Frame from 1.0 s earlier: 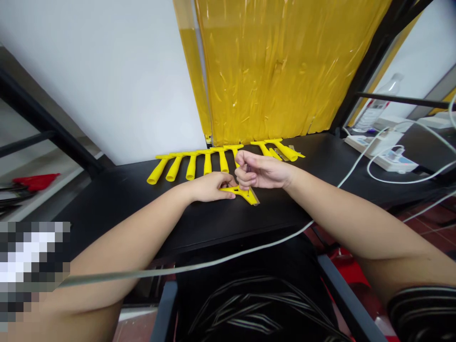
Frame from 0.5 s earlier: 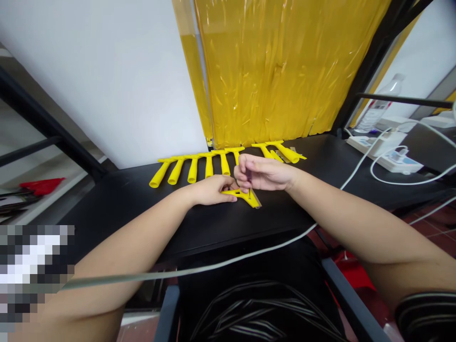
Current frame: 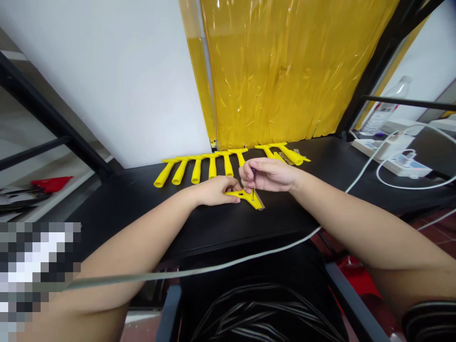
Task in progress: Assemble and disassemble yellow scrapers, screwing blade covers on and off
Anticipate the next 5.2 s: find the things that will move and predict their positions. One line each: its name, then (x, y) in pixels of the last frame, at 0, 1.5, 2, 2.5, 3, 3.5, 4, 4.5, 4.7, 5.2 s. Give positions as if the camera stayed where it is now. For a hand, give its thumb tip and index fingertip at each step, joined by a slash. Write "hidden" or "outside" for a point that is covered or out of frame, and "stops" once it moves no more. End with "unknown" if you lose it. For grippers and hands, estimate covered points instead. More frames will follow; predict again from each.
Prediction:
yellow scraper: (243, 195) (243, 195) (243, 195) (242, 194) (242, 190) (243, 187) (241, 184) (236, 180) (237, 178) (235, 172)
small screwdriver: (254, 179) (252, 176) (265, 157) hidden hidden hidden hidden hidden (278, 183) (278, 183)
left hand: (241, 202)/(240, 195) (241, 203)/(240, 195) (240, 202)/(240, 195) (239, 203)/(238, 195) (240, 197)/(237, 191) (241, 194)/(238, 189) (239, 189)/(240, 184) (231, 186)/(228, 182) (233, 186)/(229, 182) (233, 180)/(228, 177)
right hand: (250, 164)/(252, 177) (250, 159)/(249, 179) (255, 162)/(262, 161) (271, 191)/(271, 184) (253, 183)/(247, 178) (245, 186)/(243, 175) (244, 177)/(244, 176) (260, 190)/(258, 189) (249, 177)/(250, 182) (244, 178)/(248, 166)

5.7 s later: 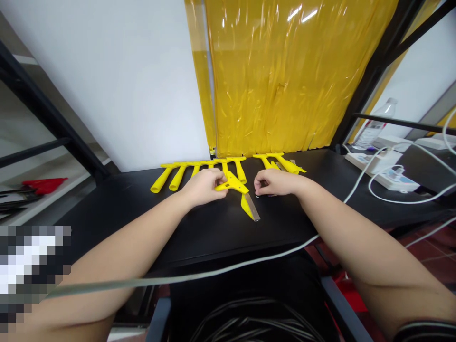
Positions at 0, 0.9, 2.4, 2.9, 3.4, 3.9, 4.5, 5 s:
yellow scraper: (228, 184) (228, 184) (225, 183) (225, 183) (225, 184) (226, 185) (226, 185) (222, 177)
yellow blade cover: (247, 207) (247, 207) hidden hidden (256, 170) stops
metal scraper blade: (253, 208) (253, 208) hidden hidden (260, 169) hidden hidden hidden
left hand: (225, 192)/(224, 187) (224, 192)/(222, 188) (223, 190)/(220, 185) (222, 190)/(221, 186) (222, 191)/(220, 186) (223, 192)/(221, 187) (223, 192)/(222, 187) (226, 181)/(224, 174)
right hand: (256, 194)/(258, 192) (277, 198)/(272, 188) (257, 186)/(248, 176) (254, 172)/(250, 173) (257, 172)/(253, 171) (265, 206)/(259, 191) (264, 181)/(260, 183) (256, 170)/(255, 170)

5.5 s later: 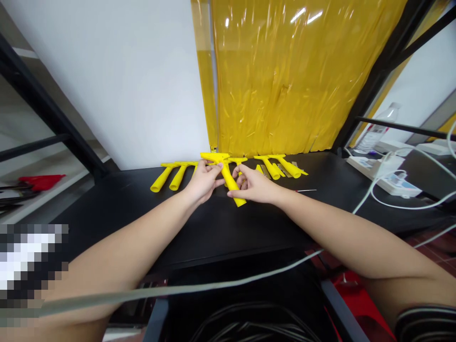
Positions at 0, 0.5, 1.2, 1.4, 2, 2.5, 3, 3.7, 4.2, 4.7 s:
yellow scraper: (229, 178) (229, 170) (254, 166) (253, 166) (254, 167) (256, 162) stops
left hand: (222, 164)/(216, 161) (233, 169)/(215, 158) (234, 183)/(232, 174) (234, 186)/(234, 183) (235, 189)/(235, 189) (232, 188)/(234, 188) (234, 189)/(237, 189) (264, 178)/(262, 170) stops
right hand: (228, 197)/(234, 180) (233, 187)/(230, 180) (257, 172)/(259, 168) (254, 172)/(257, 167) (254, 172)/(256, 169) (259, 162)/(263, 161) (272, 170)/(273, 165) (270, 168)/(271, 166) (270, 167)/(271, 166) (288, 165)/(289, 164)

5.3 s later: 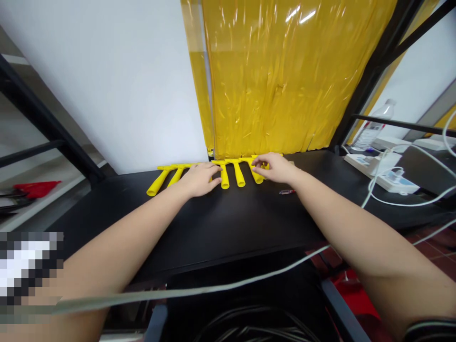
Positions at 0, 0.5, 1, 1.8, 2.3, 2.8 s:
left hand: (222, 178)/(222, 171) (224, 186)/(227, 174) (225, 184)/(227, 173) (194, 171)/(189, 165) (217, 180)/(220, 166) (228, 189)/(231, 177)
right hand: (254, 169)/(252, 167) (238, 188)/(237, 177) (239, 187)/(237, 178) (239, 187)/(237, 178) (238, 187)/(235, 179) (238, 194)/(233, 188)

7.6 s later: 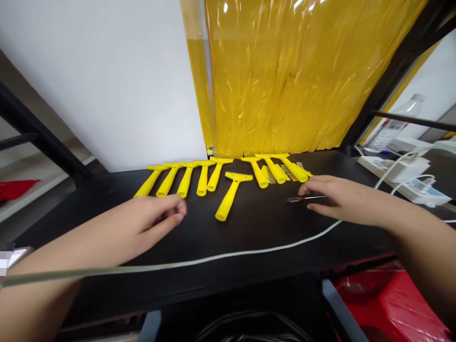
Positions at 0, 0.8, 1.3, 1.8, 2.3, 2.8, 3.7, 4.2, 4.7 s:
yellow scraper: (229, 196) (228, 198) (224, 193) (237, 212) (238, 212) (238, 213) (240, 214) (238, 216) (239, 218)
small screwdriver: (299, 199) (271, 156) (268, 160) (249, 179) (248, 179) (246, 178) (245, 182) (248, 185) (246, 186)
left hand: (184, 217)/(178, 224) (233, 204)/(235, 199) (231, 202)/(220, 204) (240, 220)/(238, 210) (239, 221)/(236, 214) (239, 221)/(232, 215) (239, 223)/(236, 216) (239, 225)/(237, 218) (239, 228)/(236, 221)
right hand: (308, 204)/(302, 200) (267, 153)/(271, 142) (265, 152)/(272, 145) (248, 173)/(254, 165) (245, 179)/(251, 169) (243, 179)/(249, 167) (240, 160)/(246, 166) (247, 161)/(250, 174) (244, 168)/(246, 179)

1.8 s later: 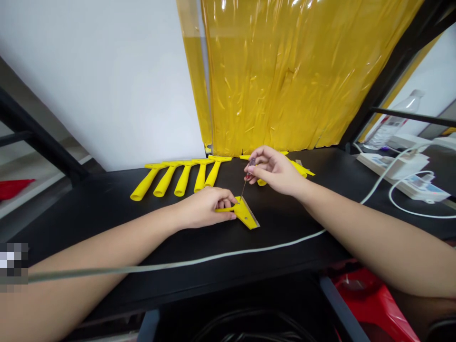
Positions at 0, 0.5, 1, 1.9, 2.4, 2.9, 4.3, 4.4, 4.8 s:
left hand: (238, 218)/(236, 208) (237, 219)/(234, 212) (237, 220)/(230, 214) (237, 221)/(235, 214) (237, 224)/(235, 216) (237, 226)/(234, 220) (237, 226)/(233, 219) (237, 225)/(233, 218) (236, 220)/(233, 214)
right hand: (246, 170)/(252, 163) (242, 176)/(249, 166) (241, 177)/(246, 164) (237, 157)/(244, 163) (244, 157)/(248, 171) (241, 164)/(243, 176) (246, 157)/(244, 172) (247, 157)/(244, 168) (248, 155)/(241, 167)

